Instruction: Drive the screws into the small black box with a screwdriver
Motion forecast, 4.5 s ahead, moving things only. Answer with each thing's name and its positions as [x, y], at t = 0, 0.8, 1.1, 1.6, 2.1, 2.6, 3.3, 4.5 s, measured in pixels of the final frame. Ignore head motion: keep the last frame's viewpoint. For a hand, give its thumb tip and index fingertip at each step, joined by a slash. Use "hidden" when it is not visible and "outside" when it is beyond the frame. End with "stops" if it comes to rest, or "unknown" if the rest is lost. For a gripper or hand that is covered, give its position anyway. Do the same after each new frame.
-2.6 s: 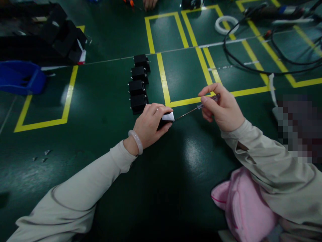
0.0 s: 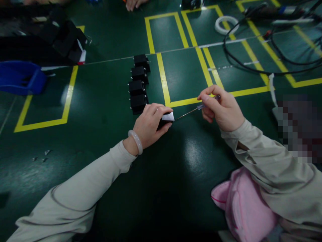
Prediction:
screwdriver with translucent purple handle: [199, 108] [199, 108] [199, 107] [199, 108] [199, 107] [199, 109] [196, 114] [199, 113]
left hand: [168, 122]/[170, 111] [168, 122]/[171, 111] [169, 123]/[171, 112] [169, 122]/[171, 111] [168, 122]/[170, 111] [168, 122]/[170, 112] [166, 124]/[168, 110] [169, 120]/[167, 120]
right hand: [198, 94]/[204, 100] [198, 93]/[204, 101] [198, 93]/[204, 101] [197, 95]/[202, 99] [198, 96]/[202, 98] [200, 95]/[204, 101] [193, 108]/[201, 115] [199, 105]/[205, 110]

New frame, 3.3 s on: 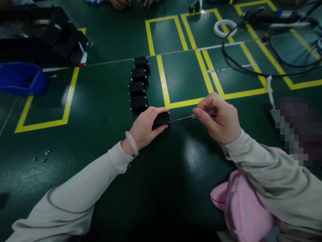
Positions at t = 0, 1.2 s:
left hand: [165, 125]/[168, 111] [168, 121]/[167, 121]
right hand: [192, 109]/[200, 116] [198, 106]/[204, 111]

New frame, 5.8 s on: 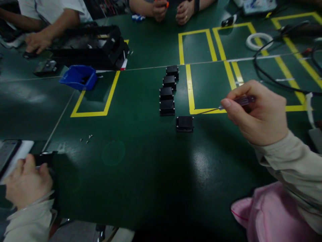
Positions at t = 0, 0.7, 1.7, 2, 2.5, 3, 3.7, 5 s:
small black box: [185, 124] [185, 124] [186, 124] [192, 130] [192, 130] [193, 130] [191, 124] [187, 123]
screwdriver with translucent purple handle: [223, 107] [222, 105] [201, 108] [209, 113] [213, 112] [215, 116] [223, 111] [219, 112]
right hand: [220, 101]/[228, 106] [214, 99]/[224, 103] [197, 105]/[196, 101] [204, 107]/[206, 105] [208, 106]/[209, 105] [210, 108]/[215, 111] [225, 103]/[227, 106] [222, 103]/[225, 109]

